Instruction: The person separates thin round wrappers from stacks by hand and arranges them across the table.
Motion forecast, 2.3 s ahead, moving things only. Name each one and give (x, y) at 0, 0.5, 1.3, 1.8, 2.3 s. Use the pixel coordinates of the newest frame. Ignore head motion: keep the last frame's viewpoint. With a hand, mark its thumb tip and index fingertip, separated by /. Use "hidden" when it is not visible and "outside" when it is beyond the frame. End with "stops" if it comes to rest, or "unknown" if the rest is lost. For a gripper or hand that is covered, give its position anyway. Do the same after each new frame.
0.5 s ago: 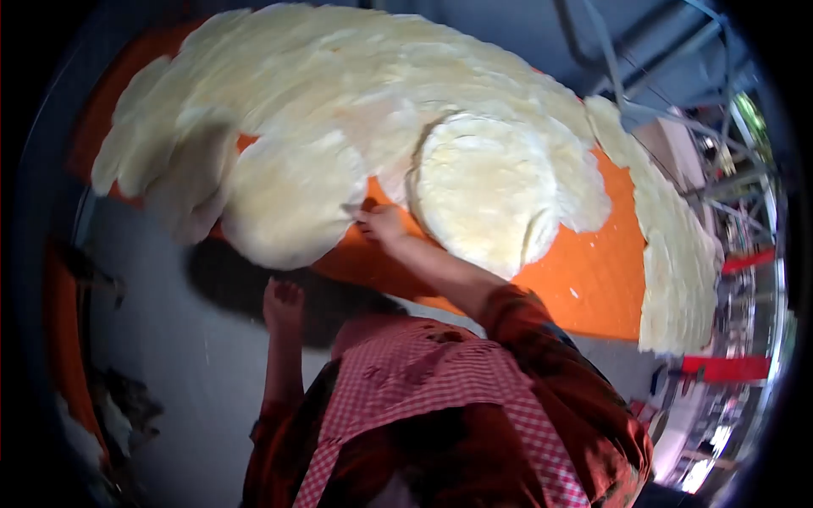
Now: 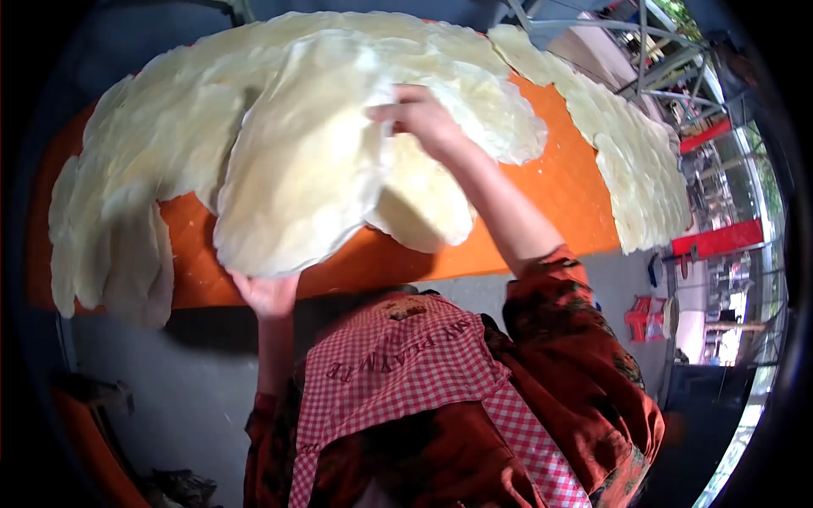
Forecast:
stack of pale round wrappers: (305, 152) (414, 159) (428, 150) (412, 175) (412, 164)
single thin round wrapper: hidden hidden hidden (436, 73) (504, 16)
left hand: (228, 268)/(250, 224) (365, 196)/(363, 192) (382, 196)/(391, 196) (382, 206)/(384, 206) (384, 213)/(386, 208)
right hand: (371, 110)/(368, 112) (480, 206)/(486, 202) (425, 206)/(412, 188) (489, 42)/(486, 40) outside

